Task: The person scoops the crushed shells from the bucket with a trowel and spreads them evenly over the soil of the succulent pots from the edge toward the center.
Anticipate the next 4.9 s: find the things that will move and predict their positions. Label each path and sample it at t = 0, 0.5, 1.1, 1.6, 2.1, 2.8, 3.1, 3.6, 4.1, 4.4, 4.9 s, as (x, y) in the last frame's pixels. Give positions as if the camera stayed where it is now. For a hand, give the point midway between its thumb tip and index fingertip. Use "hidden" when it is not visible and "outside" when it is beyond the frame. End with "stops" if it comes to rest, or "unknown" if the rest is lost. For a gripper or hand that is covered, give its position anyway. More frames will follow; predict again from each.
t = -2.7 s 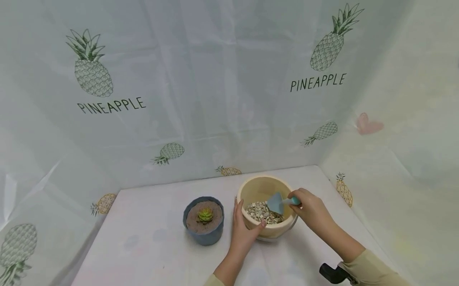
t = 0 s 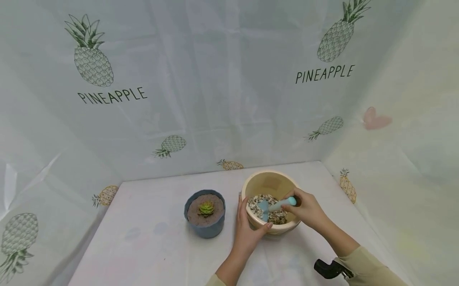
light blue trowel: (273, 207) (275, 204) (276, 201) (281, 200) (281, 195) (254, 192) (239, 199) (220, 207) (214, 209) (211, 208) (206, 205)
right hand: (286, 207) (289, 203) (296, 199) (304, 200) (306, 196) (280, 191) (263, 196) (240, 204) (230, 204) (223, 201) (214, 194)

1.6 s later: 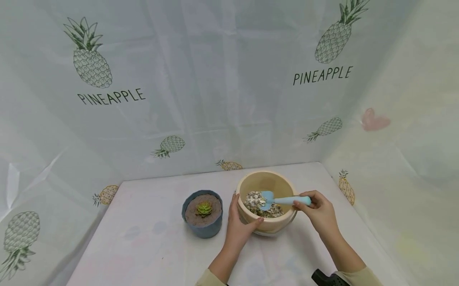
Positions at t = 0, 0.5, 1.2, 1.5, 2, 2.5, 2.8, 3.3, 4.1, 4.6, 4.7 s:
light blue trowel: (278, 201) (278, 196) (251, 193) (235, 200) (216, 208) (211, 210) (207, 208) (203, 205) (200, 199) stops
left hand: (251, 206) (232, 205) (193, 214) (191, 219) stops
right hand: (300, 201) (302, 197) (276, 192) (259, 197) (237, 205) (227, 205) (220, 201) (211, 195) (207, 188) (209, 184) (209, 184)

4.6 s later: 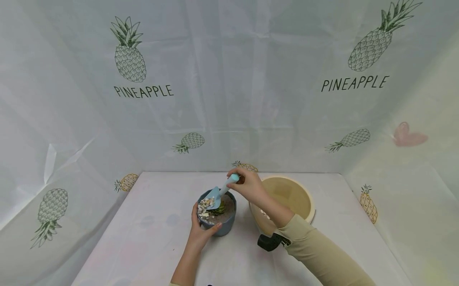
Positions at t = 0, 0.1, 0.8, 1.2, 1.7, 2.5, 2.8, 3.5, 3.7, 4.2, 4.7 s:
light blue trowel: (219, 194) (219, 194) (220, 192) (220, 191) (221, 191) (217, 190) (217, 191) (218, 190) (219, 190) (228, 186) (264, 184)
right hand: (228, 183) (228, 183) (226, 181) (227, 182) (227, 182) (219, 184) (221, 184) (225, 183) (226, 183) (240, 182) (284, 190)

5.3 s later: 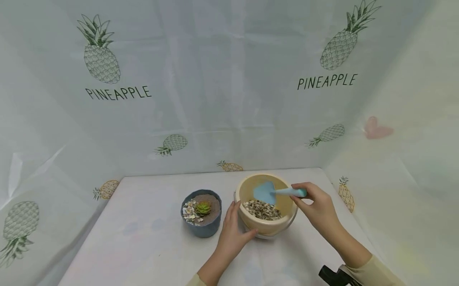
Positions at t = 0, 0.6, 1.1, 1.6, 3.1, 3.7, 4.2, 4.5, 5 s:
light blue trowel: (275, 192) (275, 199) (273, 202) (270, 202) (265, 206) (266, 207) (269, 206) stops
right hand: (295, 196) (287, 199) (281, 202) (276, 203) (276, 210) (279, 207) (285, 201) (287, 199) (290, 196)

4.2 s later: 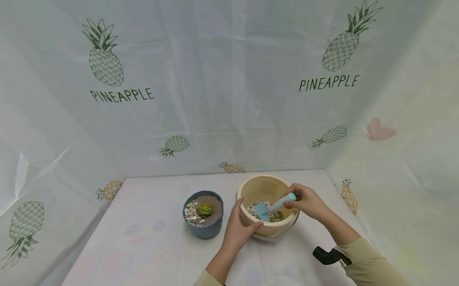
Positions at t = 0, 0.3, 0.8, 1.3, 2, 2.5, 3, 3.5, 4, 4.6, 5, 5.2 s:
light blue trowel: (271, 207) (272, 207) (272, 204) (276, 202) (280, 197) (279, 201) (279, 201) (278, 198) (278, 199) (276, 198) (271, 197) (264, 200)
left hand: (253, 211) (252, 212) (248, 216) (220, 213) (187, 219) stops
right hand: (287, 203) (289, 200) (292, 197) (300, 195) (305, 193) (306, 199) (307, 200) (305, 198) (305, 199) (304, 200) (298, 199) (291, 200)

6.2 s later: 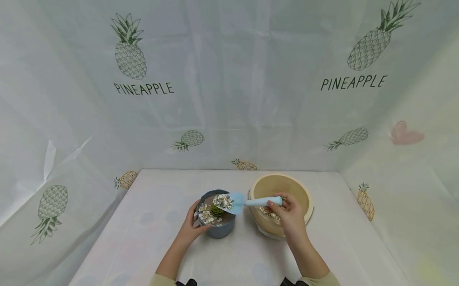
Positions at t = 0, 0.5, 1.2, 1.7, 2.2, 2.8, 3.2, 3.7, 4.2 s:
light blue trowel: (247, 203) (240, 201) (237, 198) (232, 200) (228, 203) (225, 204) (225, 208) (225, 210) (223, 203)
blue pot with succulent: (217, 214) (217, 214) (218, 216) (220, 216) (220, 218) (222, 220) stops
right hand: (273, 202) (266, 198) (260, 192) (253, 193) (246, 192) (240, 193) (239, 197) (237, 200) (234, 191)

